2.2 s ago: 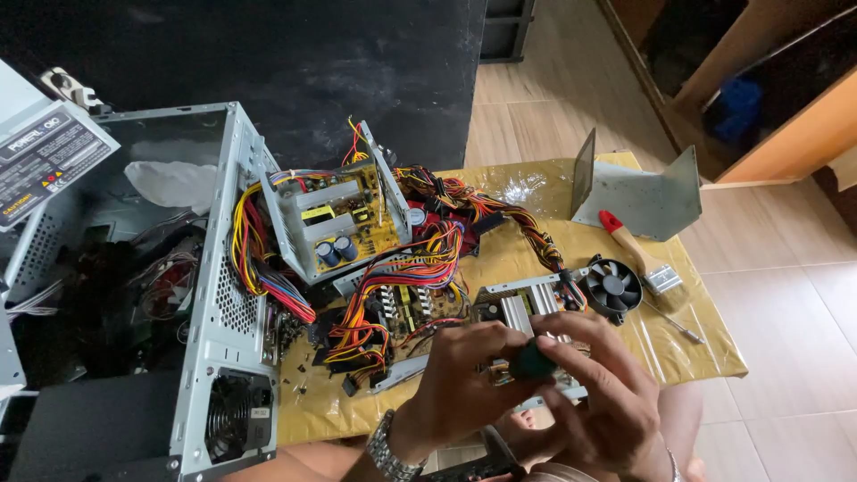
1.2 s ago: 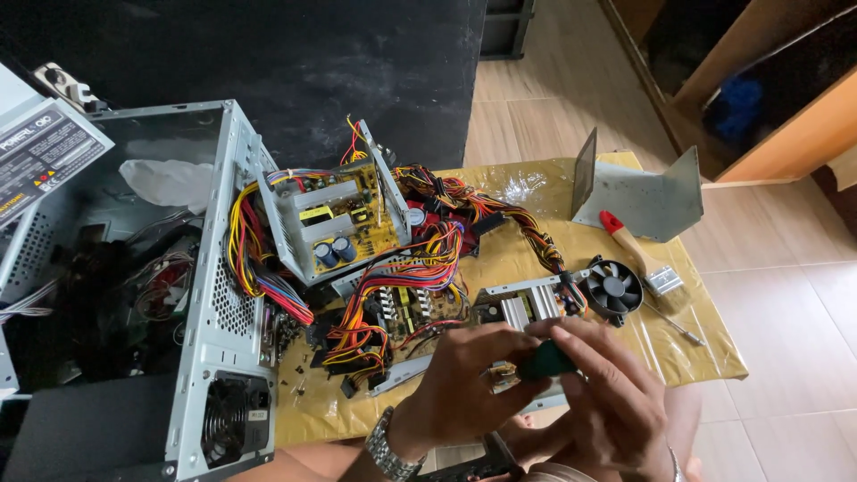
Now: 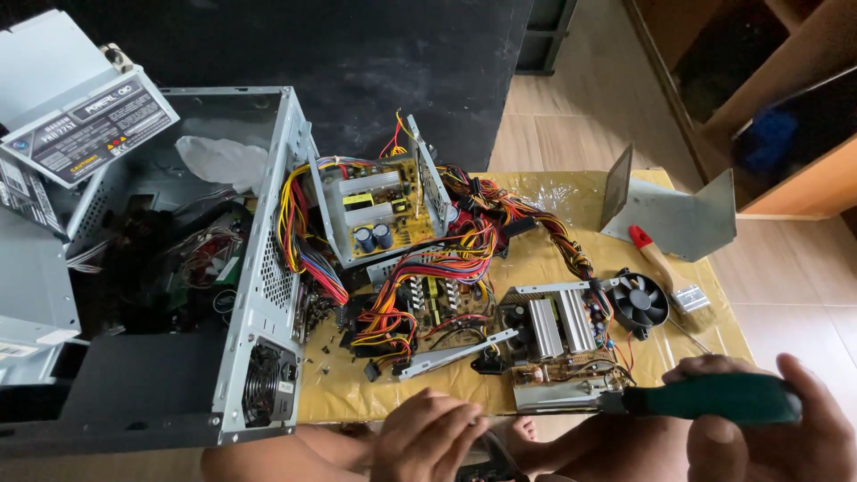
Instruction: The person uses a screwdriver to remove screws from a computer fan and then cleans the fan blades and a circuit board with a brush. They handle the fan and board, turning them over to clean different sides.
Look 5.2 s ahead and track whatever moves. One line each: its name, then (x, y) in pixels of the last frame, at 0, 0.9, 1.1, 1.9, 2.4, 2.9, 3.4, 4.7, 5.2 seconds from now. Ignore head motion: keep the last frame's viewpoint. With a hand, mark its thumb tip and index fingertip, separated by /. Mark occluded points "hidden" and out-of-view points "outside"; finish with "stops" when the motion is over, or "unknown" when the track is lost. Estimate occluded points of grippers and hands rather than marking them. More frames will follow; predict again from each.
green-handled screwdriver: (656, 400) (616, 301) (551, 273) (519, 274) (540, 278) (507, 257) (508, 260) (525, 262) (525, 267)
left hand: (486, 424)/(480, 411) (344, 350)/(346, 386) (343, 342)/(351, 363) (343, 345)/(348, 368) (343, 342)/(347, 369) (343, 340)/(347, 366) (341, 358)/(348, 384) (548, 282)/(550, 222) (541, 284)/(542, 221)
right hand: (715, 417)/(780, 359) (650, 317)/(714, 267) (568, 293)/(607, 231) (529, 289)/(547, 240) (518, 276)/(576, 259) (511, 251)/(531, 229) (512, 254)/(518, 238) (550, 279)/(543, 245) (529, 289)/(546, 245)

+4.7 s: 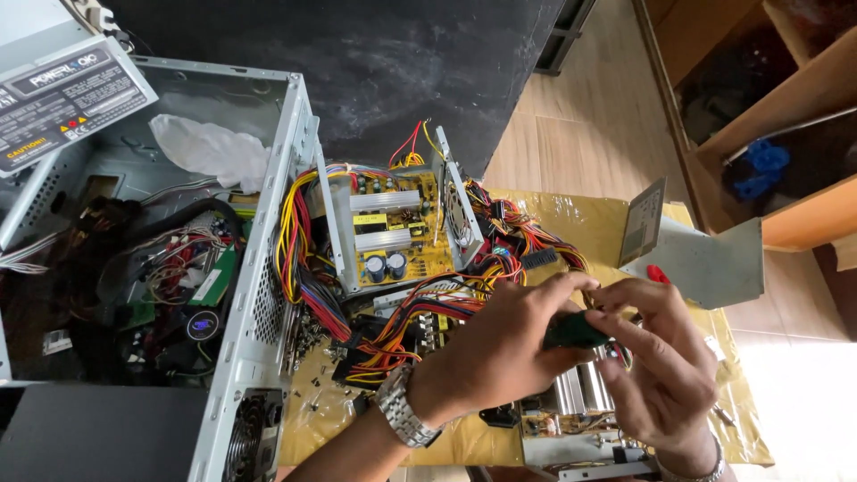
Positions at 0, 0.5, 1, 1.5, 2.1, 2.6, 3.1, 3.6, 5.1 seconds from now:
left hand: (594, 356)/(604, 288) (582, 355)/(592, 283) (591, 352)/(586, 306) (581, 354)/(585, 292) (587, 356)/(588, 299) (601, 361)/(592, 292) (608, 365)/(579, 308) (599, 374)/(575, 310) (343, 444)/(334, 436)
right hand: (604, 362)/(595, 315) (569, 359)/(597, 315) (570, 373)/(594, 326) (569, 348)/(596, 320) (579, 351)/(595, 321) (577, 356)/(600, 326) (558, 361)/(594, 317) (557, 356)/(604, 324) unknown

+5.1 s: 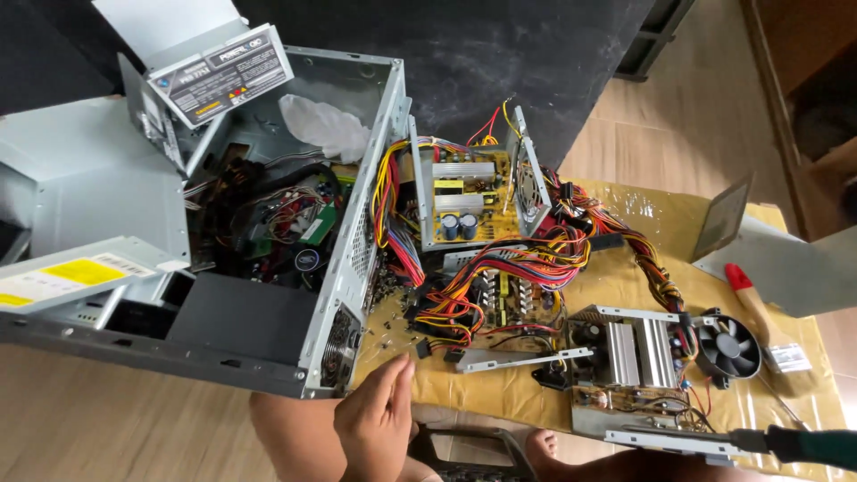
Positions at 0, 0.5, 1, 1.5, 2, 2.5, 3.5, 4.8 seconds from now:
green-handled screwdriver: hidden hidden outside outside outside (847, 382) (837, 371) outside
left hand: (413, 368)/(406, 360) (468, 409)/(468, 395) (716, 452)/(729, 433) (666, 459)/(668, 444) (742, 405)/(787, 380) (743, 382)/(752, 365) (740, 383)/(744, 367) (726, 437)/(729, 371)

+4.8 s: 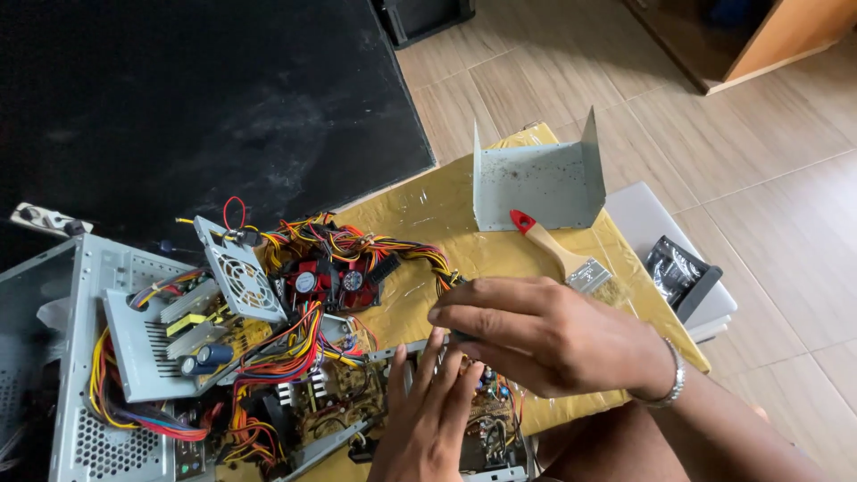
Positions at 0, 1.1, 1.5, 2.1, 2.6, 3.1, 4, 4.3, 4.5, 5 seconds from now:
green-handled screwdriver: (461, 336) (458, 361) (450, 350) (455, 337) (462, 340) (459, 335) (452, 338) (442, 332) (449, 334) (459, 318)
left hand: (493, 437)/(475, 366) (470, 362)/(485, 328) (479, 353)/(471, 351) (472, 350)/(477, 332) (464, 350)/(479, 314) (479, 351)/(478, 312) (485, 349)/(482, 326) (490, 338)/(474, 305) (475, 345)/(462, 345) (498, 344)/(477, 309)
right hand: (471, 364)/(440, 323) (472, 399)/(430, 359) (460, 393)/(420, 351) (466, 353)/(428, 336) (476, 345)/(433, 350) (474, 367)/(438, 345) (472, 348)/(423, 345) (464, 330)/(415, 334) (462, 365)/(423, 346) (470, 342)/(437, 317)

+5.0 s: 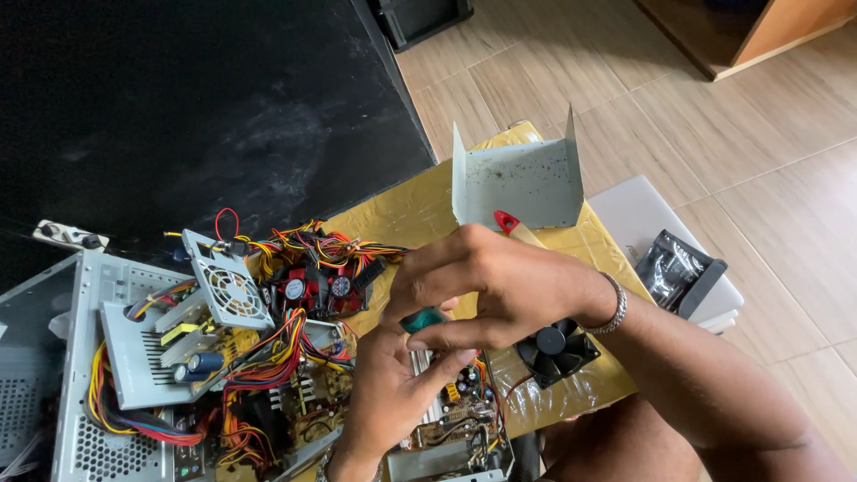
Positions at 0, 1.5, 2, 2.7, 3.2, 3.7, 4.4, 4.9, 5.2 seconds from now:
green-handled screwdriver: (424, 321) (478, 310) (494, 230) (454, 263) (467, 281) (454, 287) stops
black computer fan: (554, 348) (554, 348) (554, 348) (554, 348) (554, 348) (554, 348) (551, 366) (526, 397) (473, 445)
left hand: (470, 346)/(450, 311) (488, 379)/(477, 355) (429, 395)/(431, 387) outside outside outside outside outside/(347, 478) outside/(416, 406)
right hand: (415, 347)/(388, 323) (465, 310)/(454, 282) (472, 199)/(483, 175) (471, 282)/(480, 261) (486, 307)/(485, 294) (466, 347)/(467, 345) (521, 409)/(526, 371) (476, 451)/(493, 436) outside

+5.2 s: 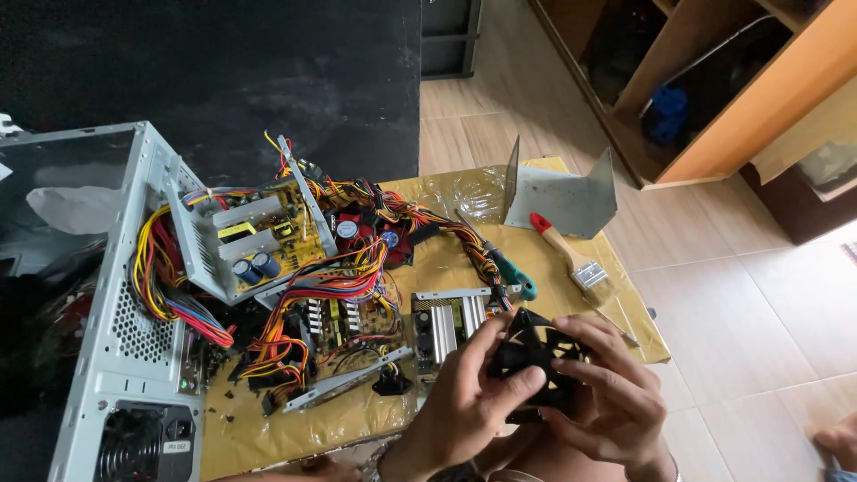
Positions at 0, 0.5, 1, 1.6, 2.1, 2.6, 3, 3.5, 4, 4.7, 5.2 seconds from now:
black computer fan: (538, 364) (500, 356) (492, 350) (489, 353) (490, 350) (496, 350) (496, 352) (495, 337) (510, 342) (500, 343) (492, 340)
wooden paintbrush with red tip: (576, 261) (576, 261) (576, 261) (576, 261) (576, 261) (576, 261) (569, 252) (653, 352) (592, 414) (604, 381) (599, 367)
left hand: (532, 368)/(521, 311) (475, 316)/(475, 301) (464, 314)/(500, 311) (461, 309)/(503, 307) (463, 313)/(506, 314) (472, 317)/(505, 314) (466, 325)/(511, 321) (459, 308)/(498, 279) (479, 316)/(524, 306) (468, 318)/(514, 304) (459, 313)/(506, 298)
right hand: (541, 404)/(558, 363) (497, 409)/(517, 345) (567, 391)/(583, 428) (552, 340)/(563, 371) (569, 373)/(559, 373) (580, 360)/(576, 376) (562, 278)/(578, 275) (583, 366)/(600, 345) (520, 411)/(521, 395) (532, 379)/(530, 361) (533, 359)/(536, 338)

